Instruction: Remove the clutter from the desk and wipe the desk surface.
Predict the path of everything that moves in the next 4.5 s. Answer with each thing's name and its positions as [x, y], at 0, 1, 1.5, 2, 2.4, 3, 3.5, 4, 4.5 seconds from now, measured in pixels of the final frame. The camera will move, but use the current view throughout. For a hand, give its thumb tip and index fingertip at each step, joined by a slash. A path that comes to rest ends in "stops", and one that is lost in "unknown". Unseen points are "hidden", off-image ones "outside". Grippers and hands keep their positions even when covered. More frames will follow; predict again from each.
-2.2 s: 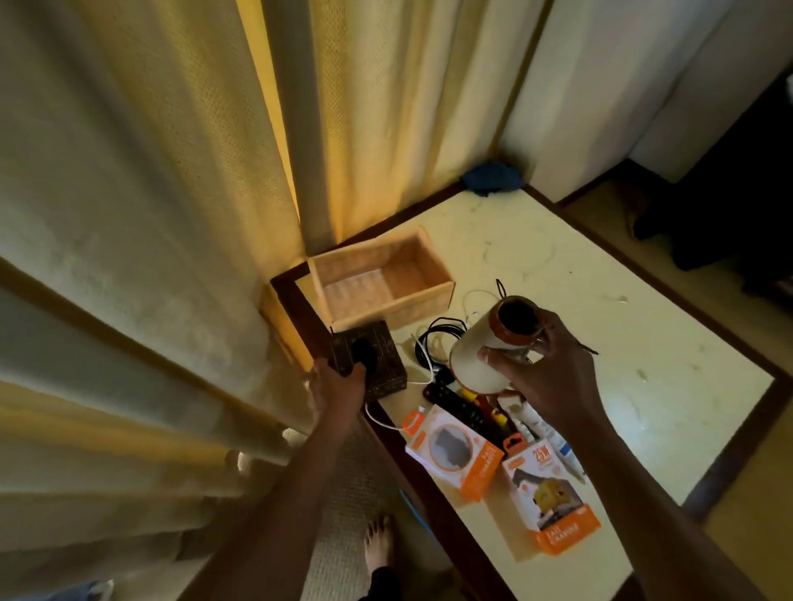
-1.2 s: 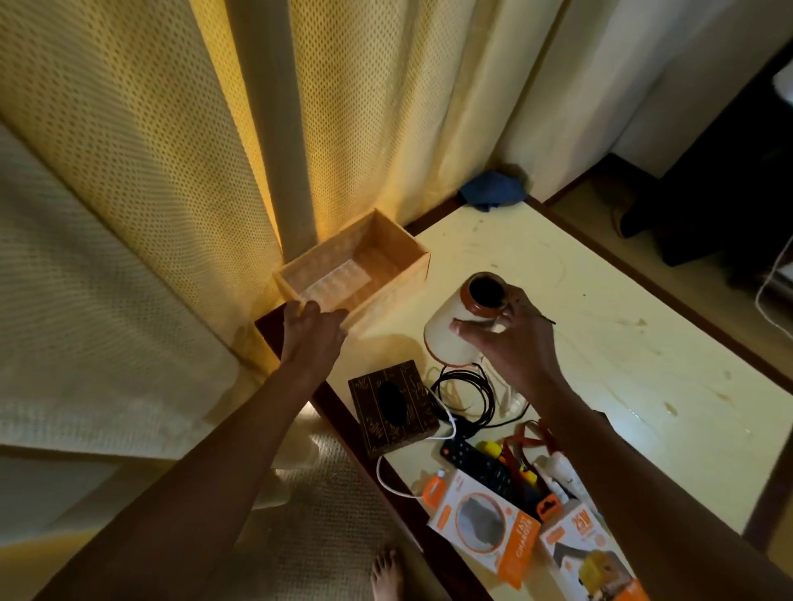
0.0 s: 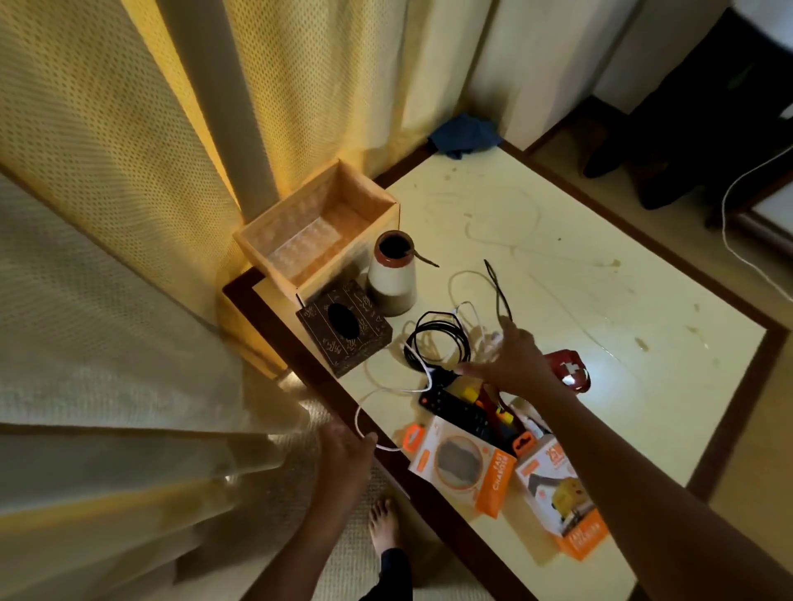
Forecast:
orange and white charger box with round window: [462, 465] [464, 463] [469, 453] [399, 391] [394, 384] [397, 392] stops
orange and white 25W charger box: [561, 496] [566, 503] [560, 480] [467, 341] [446, 325] stops
black remote control: [468, 418] [468, 418] [468, 418] [468, 418] [468, 418] [484, 422] [486, 413] stops
bundle of black and white cables: [444, 344] [424, 263] stops
white and blue tube: [566, 427] [566, 427] [566, 427] [566, 427] [566, 427] [552, 415] [517, 322] [467, 306] [470, 310]
left hand: [374, 434]/[353, 432] [450, 470]/[440, 402] [449, 478]/[479, 408] [414, 428]/[372, 374] [407, 422]/[376, 380] [461, 433]/[492, 400] [464, 422]/[492, 384] [446, 445]/[471, 409] [465, 428]/[481, 400]
right hand: [456, 368]/[504, 320] [535, 473]/[551, 414] [549, 509]/[570, 442] [449, 358]/[485, 324] [455, 339]/[464, 306] [562, 438]/[570, 416] [514, 350]/[529, 327] [460, 301]/[456, 293] [514, 318]/[509, 299]

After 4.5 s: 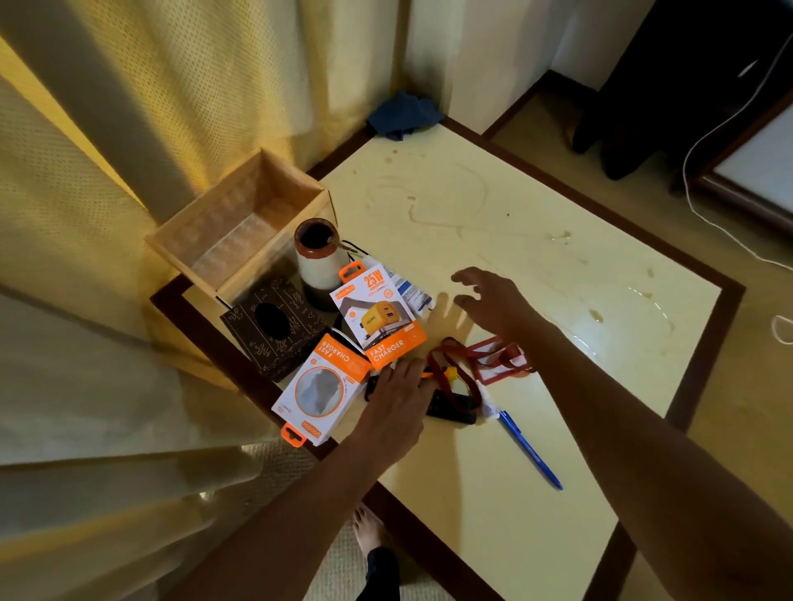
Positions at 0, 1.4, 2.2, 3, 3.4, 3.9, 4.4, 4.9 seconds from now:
black remote control: [431, 400] [289, 338] [260, 324] [275, 332] [275, 332] [275, 332] [275, 332] [213, 355]
red lanyard with badge holder: [489, 361] [433, 298] [391, 283] [402, 282] stops
yellow highlighter: [446, 373] [446, 373] [446, 373] [452, 374] [454, 374] [401, 393] [294, 319] [315, 302]
blue pen: [530, 450] [530, 450] [530, 450] [540, 463] [546, 470] [505, 421] [407, 347] [387, 323]
small white bottle: [487, 403] [487, 403] [487, 403] [487, 403] [512, 395] [521, 431] [425, 354] [342, 265]
left hand: [414, 422]/[429, 390] [306, 355]/[283, 319] [316, 370]/[293, 328] [442, 402]/[457, 360] [426, 393]/[443, 362] [403, 400]/[394, 368] [295, 334]/[291, 313] [314, 307]/[308, 281]
right hand: [459, 301]/[454, 281] [438, 271]/[434, 262] [394, 277]/[371, 266] [474, 409]/[487, 391] [512, 397]/[517, 402] [523, 441]/[526, 438] [421, 368]/[424, 362] [349, 274]/[338, 254]

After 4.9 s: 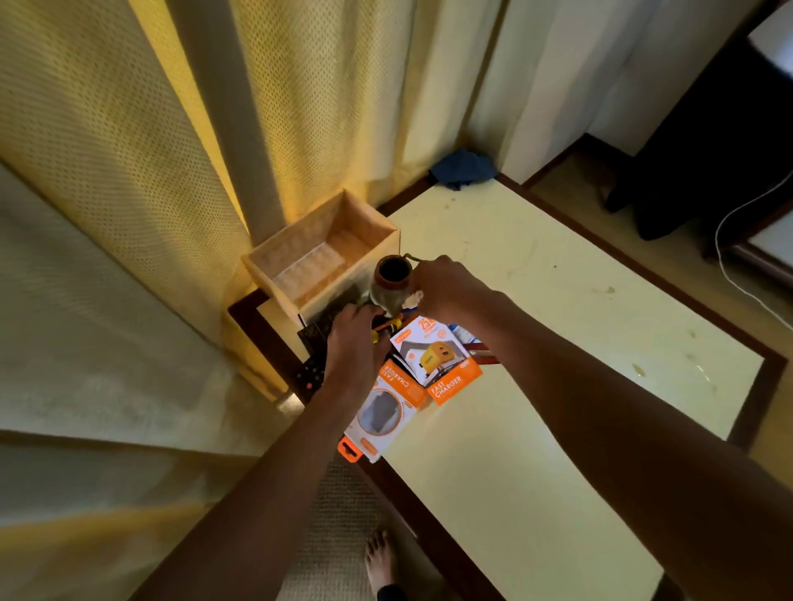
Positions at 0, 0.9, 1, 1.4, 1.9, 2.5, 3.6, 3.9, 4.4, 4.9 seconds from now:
black remote control: [317, 366] [339, 331] [341, 330] [340, 330] [342, 331] [330, 358] stops
blue pen: [449, 355] [418, 315] stops
small white bottle: [413, 299] [447, 286] [438, 287] [428, 297] stops
left hand: [384, 333]/[381, 310] [361, 357]/[357, 335] [355, 361]/[350, 339] [350, 365]/[348, 342] [352, 360]/[352, 339] [413, 387]/[417, 366] [791, 439]/outside [716, 344]/[721, 325] [589, 303]/[595, 283] [533, 278]/[521, 266]
right hand: [421, 307]/[411, 289] [452, 285]/[449, 273] [442, 289]/[444, 279] [438, 297]/[438, 304] [455, 292]/[440, 289] [534, 372]/[520, 364] outside outside [611, 237]/[596, 232] [479, 196]/[465, 182]

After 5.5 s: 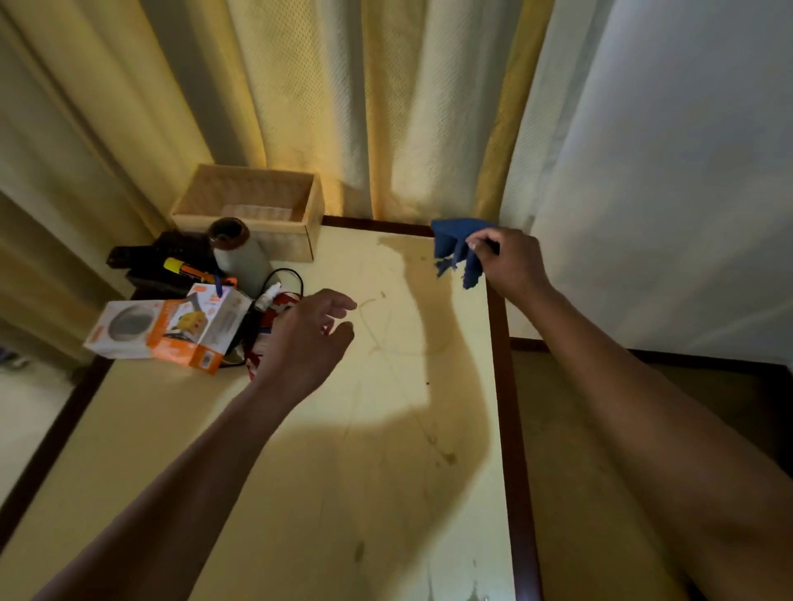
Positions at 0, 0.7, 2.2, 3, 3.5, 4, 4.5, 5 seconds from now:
blue cloth: [460, 245] [427, 597] hidden hidden hidden hidden [596, 575] outside
left hand: [348, 323]/[355, 309] outside unknown
right hand: [475, 238]/[469, 241] outside unknown

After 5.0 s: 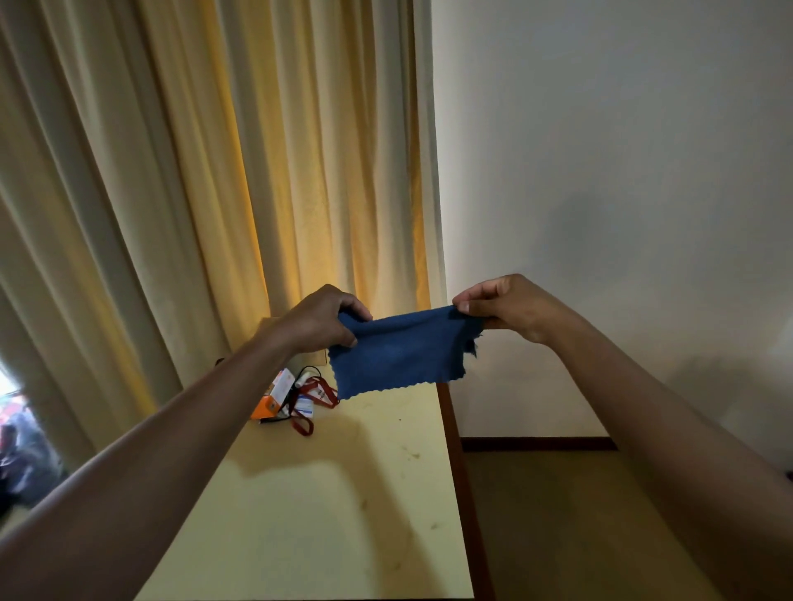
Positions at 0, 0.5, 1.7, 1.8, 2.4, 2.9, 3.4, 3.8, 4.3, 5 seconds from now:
blue cloth: [403, 351] [407, 372] [399, 455] [389, 462] [326, 532] [274, 516] [265, 479] [292, 453] [291, 458] [235, 494]
left hand: [353, 344]/[369, 323] [350, 353]/[359, 359] [381, 410]/[398, 414] [365, 424]/[382, 426] [233, 546]/[247, 547] [189, 522]/[187, 500] [195, 511]/[195, 488] [194, 510]/[197, 486] [192, 512]/[194, 489] [141, 530]/[130, 512]
right hand: [460, 306]/[456, 303] [464, 352]/[460, 347] [404, 427]/[393, 410] [405, 431]/[399, 415] [331, 518]/[329, 504] [256, 518]/[278, 507] [249, 491]/[263, 464] [274, 462]/[289, 442] [273, 466]/[290, 447] [225, 514]/[223, 487]

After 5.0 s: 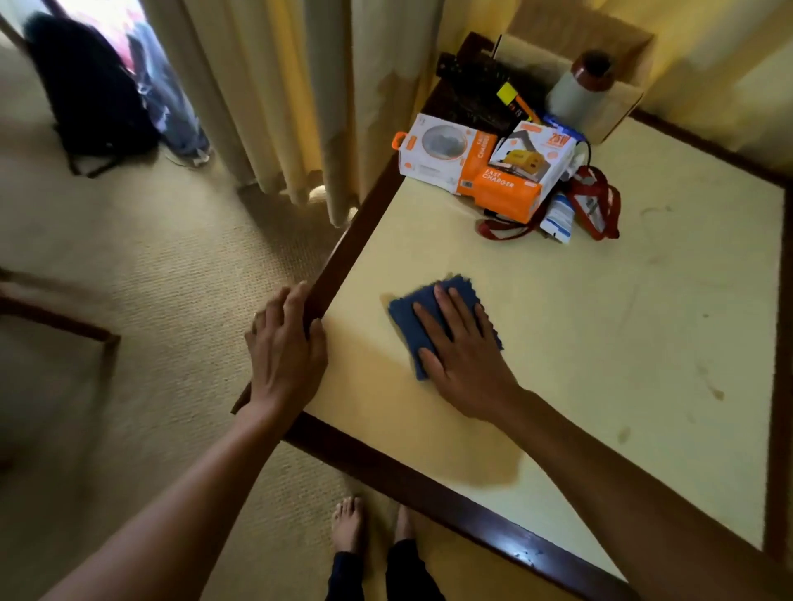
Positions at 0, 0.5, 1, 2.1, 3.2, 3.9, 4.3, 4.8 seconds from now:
blue cloth: [442, 325] [376, 312] [388, 313] [527, 347] [483, 309] [427, 362] [421, 328] [373, 320]
left hand: [317, 320]/[301, 283] [292, 333]/[284, 310] [294, 337]/[281, 311] [299, 334]/[283, 311] [266, 372]/[263, 341] [267, 375]/[263, 340] [260, 390]/[267, 359] [236, 411]/[246, 381]
right hand: [425, 347]/[424, 303] [363, 337]/[353, 291] [370, 340]/[364, 293] [514, 368]/[508, 327] [461, 321]/[468, 284] [401, 379]/[411, 334] [388, 339]/[403, 299] [342, 333]/[351, 288]

